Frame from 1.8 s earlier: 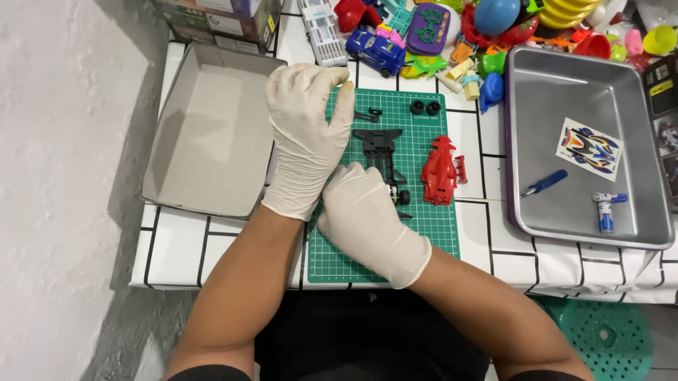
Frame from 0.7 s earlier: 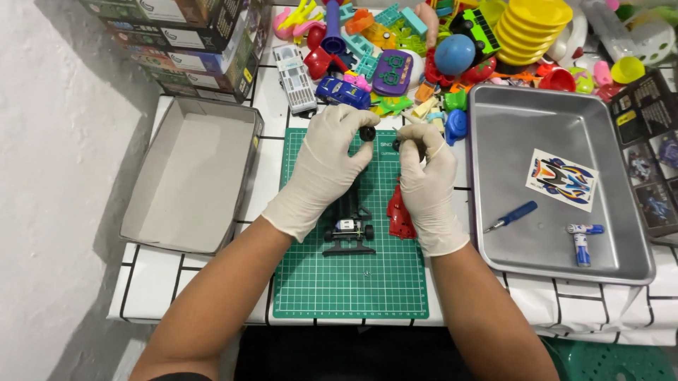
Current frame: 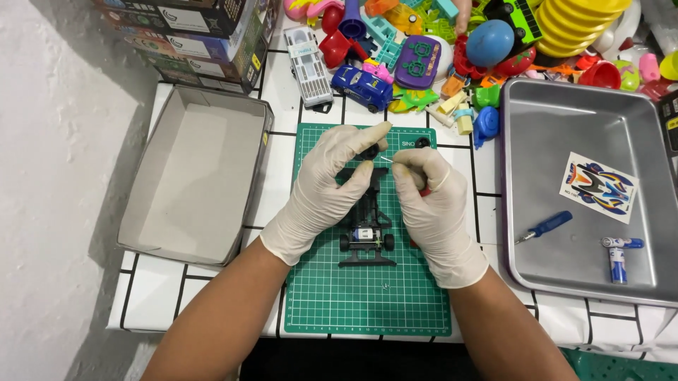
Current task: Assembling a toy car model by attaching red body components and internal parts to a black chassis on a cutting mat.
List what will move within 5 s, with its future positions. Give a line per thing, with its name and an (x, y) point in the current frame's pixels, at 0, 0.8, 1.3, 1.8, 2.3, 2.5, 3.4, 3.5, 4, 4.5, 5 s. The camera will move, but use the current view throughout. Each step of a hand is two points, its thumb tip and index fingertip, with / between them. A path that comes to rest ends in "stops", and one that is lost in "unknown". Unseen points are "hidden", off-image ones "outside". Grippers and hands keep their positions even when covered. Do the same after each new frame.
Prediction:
black toy car chassis: (367, 215) (367, 215) (367, 215) (367, 215) (367, 215) (367, 215) (366, 214) (365, 214) (365, 213) (361, 199) (362, 199)
black toy wheel: (370, 151) (373, 155) (381, 159) (387, 163) (382, 157) (392, 155) hidden hidden hidden hidden hidden
thin metal axle: (387, 161) (388, 158) (393, 161) (397, 164) (405, 127) (400, 141) (381, 189) (378, 190) (380, 192) (399, 178) (398, 176)
left hand: (376, 156)/(385, 127) (380, 164)/(387, 132) (387, 168)/(396, 137) (392, 171)/(398, 142) (392, 164)/(385, 142) (398, 174)/(387, 132) (360, 194)/(361, 167) (361, 194)/(362, 167) (359, 193)/(362, 165) (351, 179)/(367, 150) (350, 178)/(369, 150)
right hand: (396, 165)/(395, 161) (396, 165)/(392, 161) (404, 167)/(398, 157) (405, 169)/(400, 161) (388, 162)/(399, 133) (397, 155)/(401, 138) (401, 198)/(389, 187) (398, 197)/(385, 188) (396, 197)/(386, 188) (424, 181)/(412, 172) (423, 179)/(410, 170)

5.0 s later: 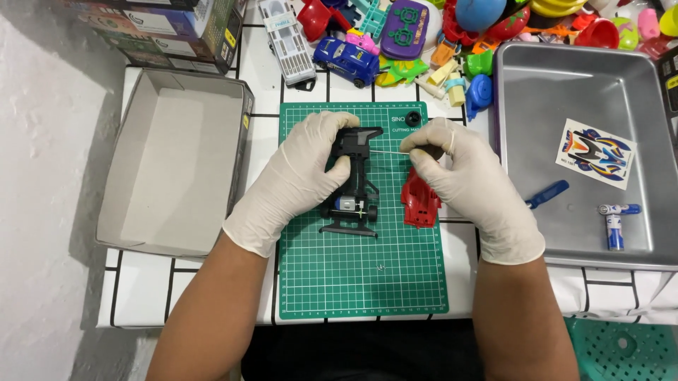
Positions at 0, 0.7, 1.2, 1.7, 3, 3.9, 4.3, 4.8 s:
black toy car chassis: (353, 180) (349, 181) (352, 182) (351, 182) (452, 126) (375, 153) stops
black toy wheel: hidden (387, 152) (388, 153) (384, 150) (503, 94) (413, 125) stops
black toy wheel: (413, 119) (413, 119) (413, 119) (413, 119) (376, 110) (340, 123) stops
left hand: (339, 158)/(358, 127) (345, 157)/(357, 127) (349, 160)/(359, 128) (350, 160)/(361, 126) (382, 122)/(391, 96) (345, 129)/(344, 106) (343, 129)/(341, 106) (345, 131)/(338, 104)
right hand: (416, 154)/(401, 146) (381, 163)/(382, 138) (386, 160)/(388, 138) (383, 157)/(389, 140) (482, 97)/(515, 94) (395, 129)/(426, 124) stops

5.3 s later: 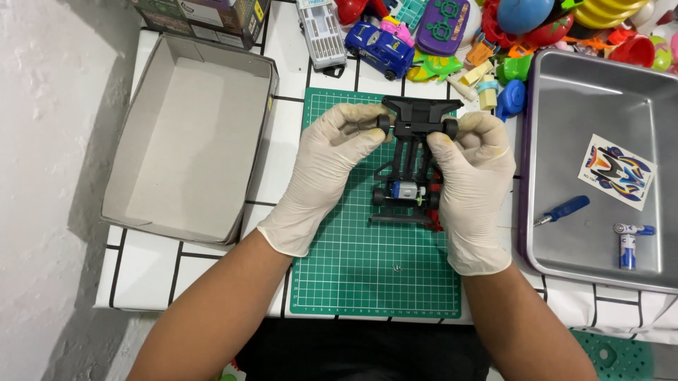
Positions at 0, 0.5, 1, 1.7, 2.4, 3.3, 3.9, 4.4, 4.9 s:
black toy car chassis: (412, 159) (409, 157) (405, 157) (402, 151) (400, 153) (393, 175) (392, 178) (374, 196) (381, 199)
black toy wheel: (383, 124) (385, 123) (384, 123) (381, 117) (383, 117) (390, 136) (392, 139) (359, 161) (361, 168)
left hand: (387, 132)/(379, 109) (386, 131)/(380, 109) (385, 130)/(377, 111) (403, 147)/(394, 138) (403, 145)/(395, 137) (402, 168)/(392, 161) (409, 169)/(396, 165) (318, 108)/(330, 94) (343, 109)/(350, 109)
right hand: (430, 128)/(460, 125) (430, 131)/(460, 126) (426, 130)/(456, 127) (415, 135)/(468, 112) (413, 137)/(450, 103) (412, 157)/(417, 123) (413, 158)/(418, 124) (387, 172)/(381, 144) (389, 175)/(382, 146)

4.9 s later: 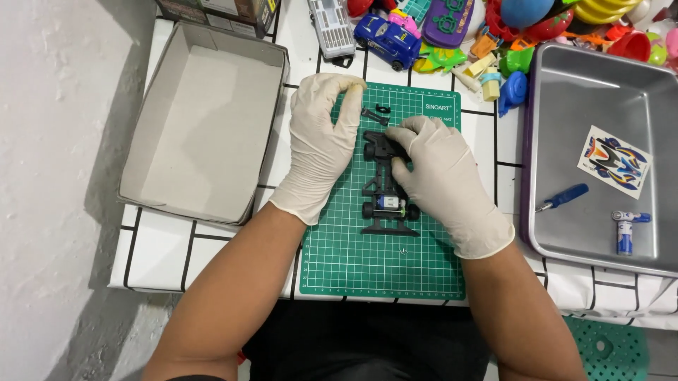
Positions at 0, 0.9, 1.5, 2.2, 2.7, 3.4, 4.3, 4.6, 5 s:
left hand: (357, 89)/(363, 90) (346, 81)/(359, 84) (353, 121)/(353, 124) (384, 123)/(387, 115) (412, 127)/(416, 105) (392, 164)/(393, 140) (382, 163)/(386, 145) stops
right hand: (397, 158)/(390, 130) (487, 101)/(473, 113) (500, 97)/(489, 131) (442, 120)/(445, 117) (409, 141)/(412, 118) (423, 140)/(419, 124) (416, 144)/(406, 132) (422, 149)/(415, 132) (415, 144)/(406, 132)

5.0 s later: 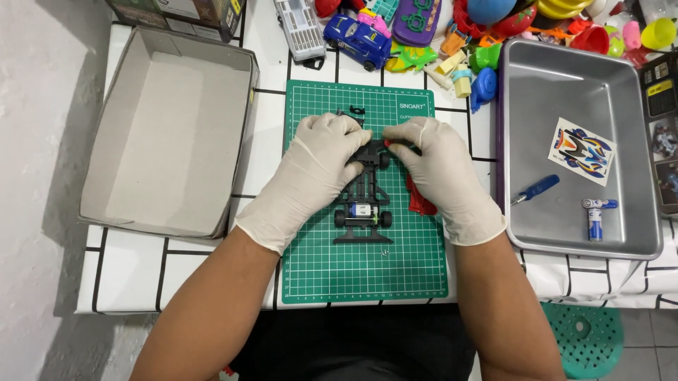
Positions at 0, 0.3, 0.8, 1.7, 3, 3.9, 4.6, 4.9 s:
left hand: (360, 166)/(364, 148) (360, 166)/(365, 149) (358, 168)/(366, 149) (358, 166)/(368, 147) (359, 163)/(369, 135) (352, 159)/(355, 153) (353, 156)/(361, 148) (353, 156)/(359, 148)
right hand: (392, 145)/(382, 134) (392, 146)/(381, 137) (393, 150)/(384, 138) (392, 149)/(383, 138) (400, 260)/(399, 258) (399, 135)/(397, 134) stops

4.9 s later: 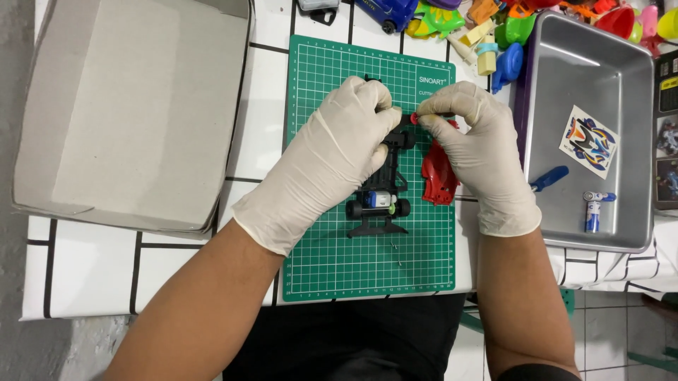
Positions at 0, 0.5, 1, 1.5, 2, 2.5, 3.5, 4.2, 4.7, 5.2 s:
small red roller: hidden hidden hidden hidden hidden hidden (419, 134) (385, 139) (372, 118) (354, 119)
left hand: (372, 138)/(382, 130) (377, 141)/(389, 128) (377, 142)/(391, 127) (376, 143)/(383, 137) (375, 145)/(380, 140) (378, 149)/(388, 134) (331, 128)/(336, 125) (382, 138)/(389, 120) (358, 148)/(341, 107) (355, 148)/(333, 97)
right hand: (422, 115)/(420, 115) (421, 118)/(417, 116) (421, 123)/(419, 121) (421, 124)/(421, 121) (419, 124)/(416, 123) (419, 124)/(417, 125) (437, 134)/(431, 123) (382, 148)/(377, 124) (378, 124)/(363, 108) (360, 124)/(348, 113)

